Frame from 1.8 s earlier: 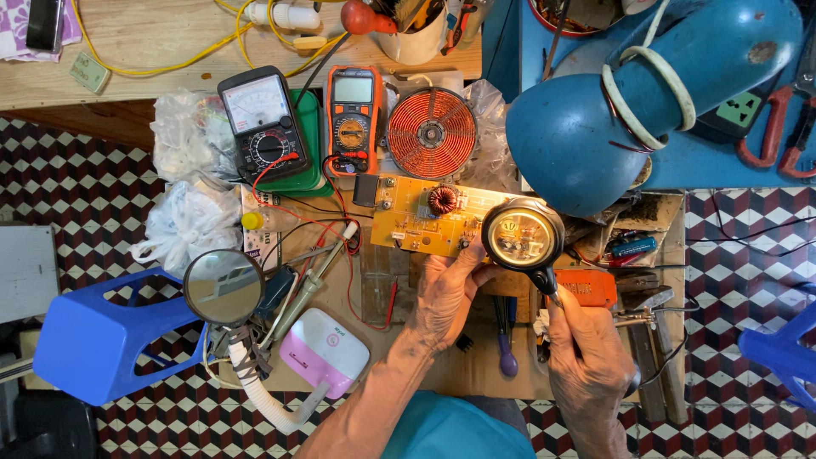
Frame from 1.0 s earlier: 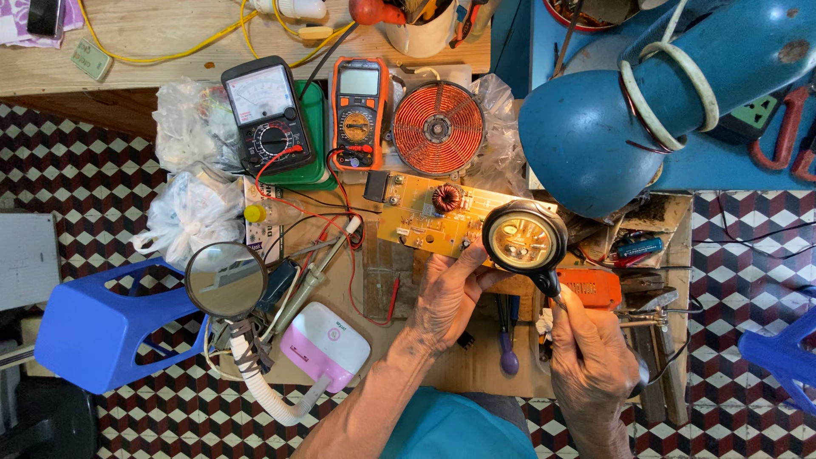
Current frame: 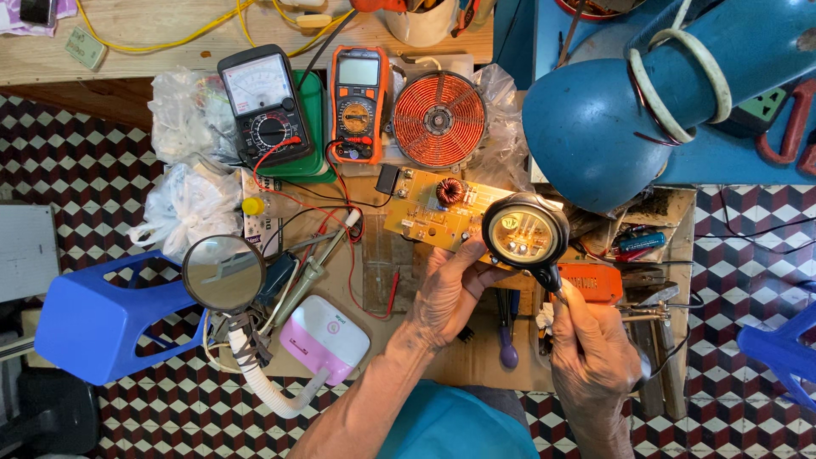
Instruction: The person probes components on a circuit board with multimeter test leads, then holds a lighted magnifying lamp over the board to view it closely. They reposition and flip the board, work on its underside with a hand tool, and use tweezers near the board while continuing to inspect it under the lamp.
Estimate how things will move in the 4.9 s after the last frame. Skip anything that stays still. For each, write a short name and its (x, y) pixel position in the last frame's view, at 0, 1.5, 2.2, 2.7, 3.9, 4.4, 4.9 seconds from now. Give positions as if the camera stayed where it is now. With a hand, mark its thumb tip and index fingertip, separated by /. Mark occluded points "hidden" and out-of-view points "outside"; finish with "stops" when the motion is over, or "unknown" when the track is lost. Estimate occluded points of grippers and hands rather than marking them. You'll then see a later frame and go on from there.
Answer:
yellow and green circuit board: (469, 221) (465, 220) (460, 219) stops

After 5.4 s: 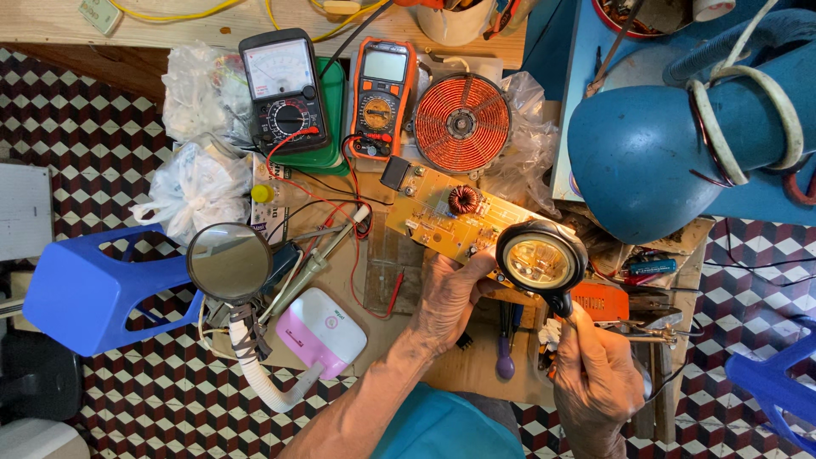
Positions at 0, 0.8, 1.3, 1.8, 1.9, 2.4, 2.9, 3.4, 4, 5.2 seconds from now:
yellow and green circuit board: (476, 227) (492, 347) (513, 343) (518, 348) (516, 350) (508, 357) (503, 354) (497, 360) (498, 367) (467, 295)
black lighted magnifier with clamp stand: (541, 259) (625, 304) (629, 291) (596, 292) (591, 295) (535, 299) (522, 292) (514, 303) (516, 310) (643, 325)
left hand: (487, 255)/(497, 242) (483, 319)/(516, 308) (509, 321)/(541, 317) (511, 323)/(548, 323) (512, 322)/(548, 325) (500, 337)/(511, 334) (496, 332)/(510, 331) (491, 341)/(489, 341) (490, 351)/(494, 350) (478, 308)/(490, 283)
right hand: (568, 324)/(577, 308) (610, 380)/(612, 370) (614, 368)/(610, 358) (601, 368)/(604, 356) (600, 373)/(605, 359) (574, 376)/(581, 356) (569, 370)/(578, 352) (562, 371)/(579, 352) (565, 375)/(579, 357) (643, 396)/(643, 390)

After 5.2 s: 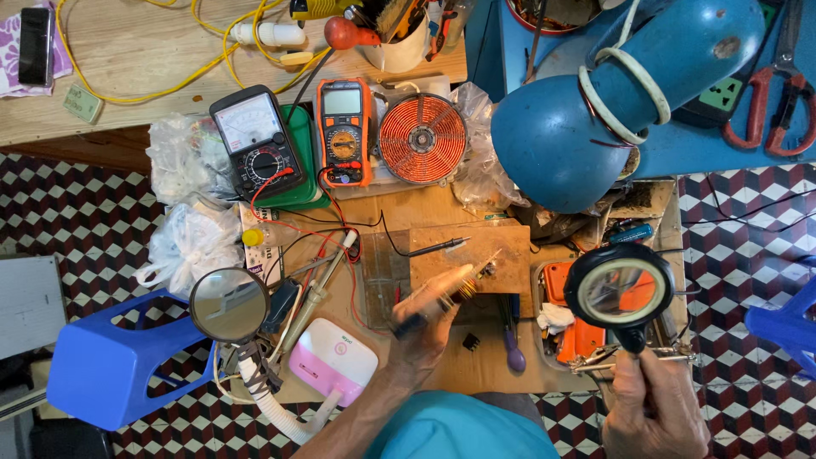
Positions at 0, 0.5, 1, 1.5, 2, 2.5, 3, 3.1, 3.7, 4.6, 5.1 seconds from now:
yellow and green circuit board: (453, 293) (439, 262) (445, 266) (452, 267) (456, 268) (451, 265) (449, 263) (450, 263) (456, 275) (467, 271) (467, 271)
black lighted magnifier with clamp stand: (618, 288) (617, 281) (616, 265) (651, 260) (647, 259) (633, 255) (614, 251) (612, 252) (602, 258) (675, 343) (727, 445)
left hand: (465, 304)/(472, 278) (461, 275)/(467, 261) (467, 281)/(475, 270) (471, 277)/(480, 272) (470, 277)/(482, 271) (473, 277)/(486, 273) (472, 279)/(481, 273) (470, 277)/(482, 272) (479, 285)/(488, 284) (464, 308)/(473, 314) (479, 343)/(479, 336)
right hand: (631, 354)/(631, 349) (616, 349)/(613, 343) (608, 334)/(604, 330) (620, 329)/(613, 319) (616, 328)/(609, 319) (607, 324)/(601, 314) (596, 322)/(589, 314) (595, 322)/(589, 314) (591, 328)/(585, 319) (636, 382)/(625, 378) (662, 426)/(655, 411)

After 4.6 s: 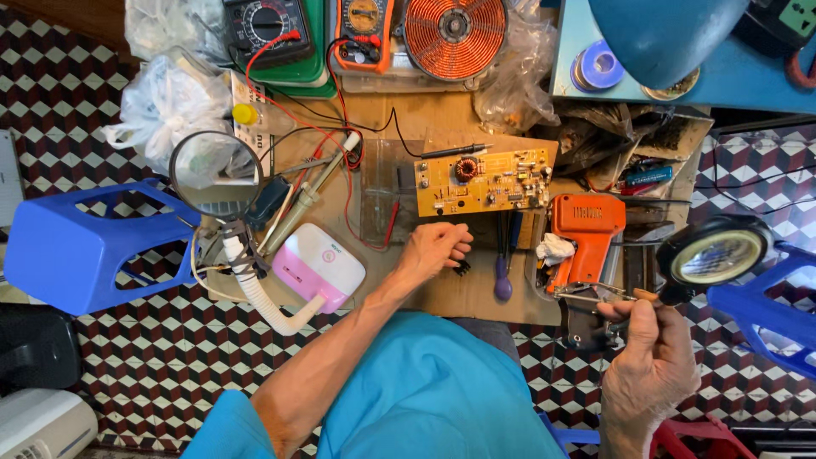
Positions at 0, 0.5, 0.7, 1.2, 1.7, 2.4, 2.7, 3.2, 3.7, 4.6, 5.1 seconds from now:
black lighted magnifier with clamp stand: (714, 254) (744, 354) (778, 361) (798, 310) outside (442, 260) (433, 230) (429, 233) hidden hidden hidden
metal tweezers: hidden hidden hidden hidden (502, 289) (371, 333) (406, 313) (521, 263) (546, 258) (584, 205) (582, 207)
left hand: (469, 223)/(475, 233) (479, 260)/(478, 256) (518, 227)/(510, 214) (519, 211)/(506, 210) (498, 278)/(495, 270) (353, 338)/(356, 323) (384, 304)/(389, 295) (511, 262)/(511, 266) (508, 194)/(519, 211) (493, 214)/(511, 139) (482, 204)/(504, 145)
right hand: (644, 302)/(631, 299) (661, 345)/(654, 332) (675, 356)/(670, 340) (716, 320)/(704, 305) (751, 229)/(737, 219) (456, 291)/(460, 288) (441, 255)/(436, 236) (522, 296)/(525, 260) (545, 282)/(543, 235) (566, 192)/(568, 184) (558, 194)/(561, 182)

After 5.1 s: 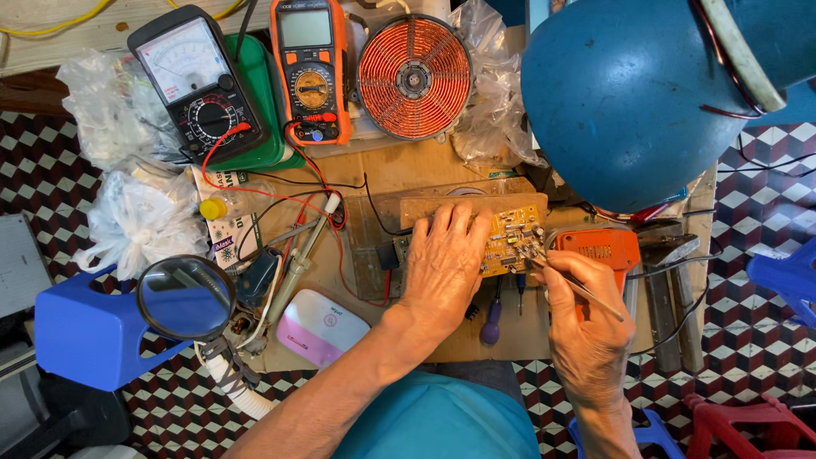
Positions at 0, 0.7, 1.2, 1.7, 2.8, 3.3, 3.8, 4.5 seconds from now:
metal tweezers: (580, 288) (578, 278) (580, 270) (580, 276) (585, 266) (586, 242) (596, 250) (654, 310)
left hand: (473, 273)/(486, 211) (474, 280)/(486, 212) (474, 280)/(488, 211) (474, 280)/(488, 212) (474, 281)/(490, 212) (473, 281)/(490, 211) (473, 281)/(487, 212) (420, 271)/(418, 241)
right hand: (551, 273)/(552, 258) (552, 267)/(553, 256) (556, 258)/(551, 248) (560, 264)/(555, 255) (565, 252)/(551, 245) (561, 227)/(547, 230) (576, 234)/(550, 234) (619, 287)/(621, 271)

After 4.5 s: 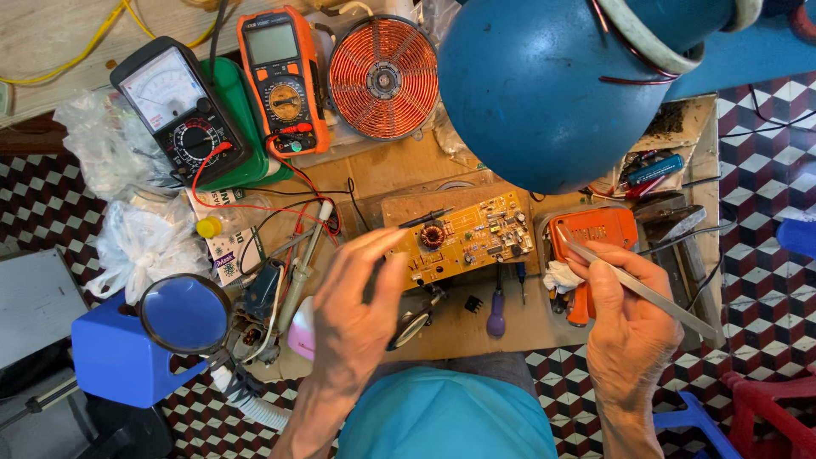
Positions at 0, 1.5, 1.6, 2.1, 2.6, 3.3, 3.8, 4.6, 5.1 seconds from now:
black lighted magnifier with clamp stand: (411, 328) (398, 255) (421, 247) (510, 246) (515, 237) stops
metal tweezers: (640, 288) (630, 314) (635, 302) (618, 279) (626, 275) (619, 269) (619, 269) (609, 272) (585, 264)
left hand: (397, 269)/(391, 240) (395, 302)/(409, 298) (410, 298)/(421, 295) (483, 298)/(476, 282) (491, 290)/(483, 269) (488, 282)/(481, 258) (487, 282)/(483, 261) (489, 283)/(480, 249) (488, 284)/(482, 252)
right hand: (602, 268)/(604, 250) (604, 297)/(597, 282) (609, 287)/(602, 273) (590, 259)/(586, 245) (594, 250)/(591, 232) (588, 246)/(586, 227) (587, 247)/(584, 228) (571, 260)/(575, 242) (544, 255)/(551, 236)

